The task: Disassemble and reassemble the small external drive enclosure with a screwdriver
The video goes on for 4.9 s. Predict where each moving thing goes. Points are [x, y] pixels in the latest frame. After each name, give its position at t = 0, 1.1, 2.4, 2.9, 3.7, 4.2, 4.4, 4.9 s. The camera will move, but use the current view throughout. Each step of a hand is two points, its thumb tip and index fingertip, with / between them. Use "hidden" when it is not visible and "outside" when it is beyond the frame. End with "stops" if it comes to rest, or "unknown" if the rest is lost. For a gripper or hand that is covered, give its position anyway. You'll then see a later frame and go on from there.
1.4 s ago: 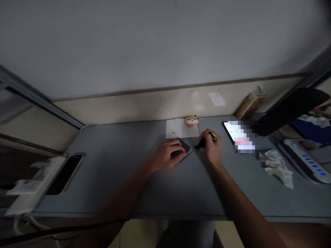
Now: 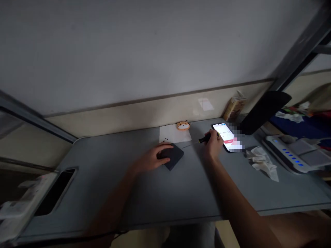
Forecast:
black and yellow screwdriver: [205, 139] [199, 147] [195, 147] [197, 145] [196, 144] [179, 132] [183, 131] [187, 132]
dark enclosure cover with red lettering: [172, 156] [177, 155] [187, 148] [187, 147] [186, 148] stops
left hand: [170, 158]/[174, 148] [173, 167]/[172, 150] [175, 163]/[176, 147] [175, 160]/[176, 147] [177, 162]/[179, 154] stops
right hand: [211, 128]/[207, 135] [196, 137]/[199, 146] [189, 139]/[192, 148] [190, 139]/[193, 147] [189, 138]/[192, 147] [180, 128]/[178, 126] [187, 121]/[185, 127] [192, 118]/[189, 129]

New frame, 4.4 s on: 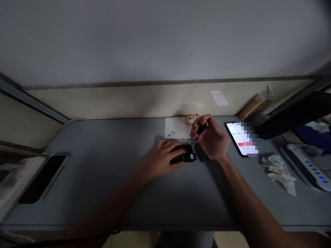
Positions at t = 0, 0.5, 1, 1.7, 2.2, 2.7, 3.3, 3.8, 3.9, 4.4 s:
black and yellow screwdriver: [200, 130] [206, 133] [204, 134] [205, 133] [205, 132] [203, 133] [207, 132] stops
right hand: [209, 118]/[203, 126] [216, 116]/[207, 128] [216, 117]/[206, 127] [216, 118]/[206, 126] [215, 117]/[205, 127] [211, 120]/[205, 127] [215, 121]/[209, 129] [218, 116]/[202, 126] [217, 118]/[205, 126] [214, 120]/[202, 130]

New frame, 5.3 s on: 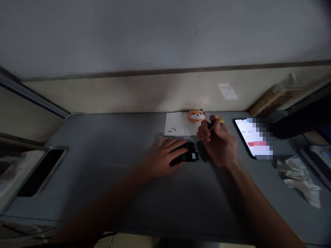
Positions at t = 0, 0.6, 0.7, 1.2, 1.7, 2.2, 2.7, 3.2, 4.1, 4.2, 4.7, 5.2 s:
black and yellow screwdriver: [211, 128] [208, 130] [206, 129] [212, 130] [211, 129] [209, 127] [204, 131] [207, 131] [202, 132] [203, 132] stops
right hand: [216, 118]/[212, 125] [218, 115]/[211, 124] [218, 115]/[209, 122] [226, 113]/[213, 123] [227, 112]/[210, 125] [218, 116]/[208, 122] [212, 121]/[203, 129] stops

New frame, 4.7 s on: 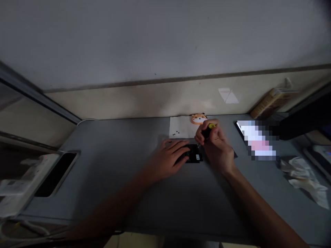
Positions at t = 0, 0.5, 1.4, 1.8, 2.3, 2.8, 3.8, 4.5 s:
right hand: [212, 126]/[204, 133] [213, 126]/[205, 132] [211, 126]/[205, 133] [213, 125]/[205, 133] [214, 124]/[206, 131] [212, 125]/[205, 133] [212, 126]/[204, 134] [222, 122]/[212, 131]

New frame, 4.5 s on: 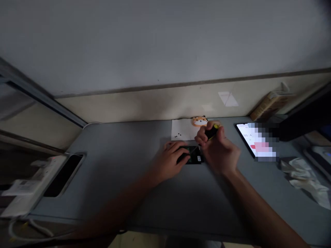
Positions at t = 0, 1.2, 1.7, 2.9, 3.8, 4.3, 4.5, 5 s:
black and yellow screwdriver: [208, 134] [232, 130] [190, 130] [193, 132] [194, 133] stops
green circuit board: [194, 154] [191, 154] [189, 154] [188, 154] stops
left hand: [188, 156]/[189, 154] [173, 137]/[175, 140] [179, 145]/[179, 150] stops
right hand: [220, 123]/[211, 131] [250, 111]/[240, 124] [189, 118]/[189, 129] [192, 122]/[193, 131] [193, 124]/[194, 133] [196, 122]/[196, 131] [195, 124]/[194, 133] [196, 124]/[194, 134]

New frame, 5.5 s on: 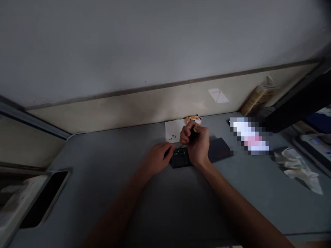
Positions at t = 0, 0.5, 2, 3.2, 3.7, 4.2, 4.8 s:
black and yellow screwdriver: [192, 135] [207, 128] [275, 112] [222, 133] [218, 136] [212, 135] [211, 136]
dark enclosure cover with red lettering: [219, 149] [219, 149] [219, 149] [215, 151] [212, 151] [207, 150] [205, 150]
green circuit board: [184, 155] [188, 155] [189, 148] [198, 180] stops
left hand: [173, 147]/[174, 152] [174, 146]/[175, 150] [194, 160]/[187, 140] [170, 150]/[171, 149] [171, 151]/[172, 150] [168, 149]/[171, 148] [167, 147]/[171, 145]
right hand: [191, 125]/[192, 135] [217, 113]/[211, 127] [273, 105]/[264, 115] [213, 140]/[212, 137] [208, 143]/[210, 140] [203, 142]/[204, 139] [202, 141]/[203, 138]

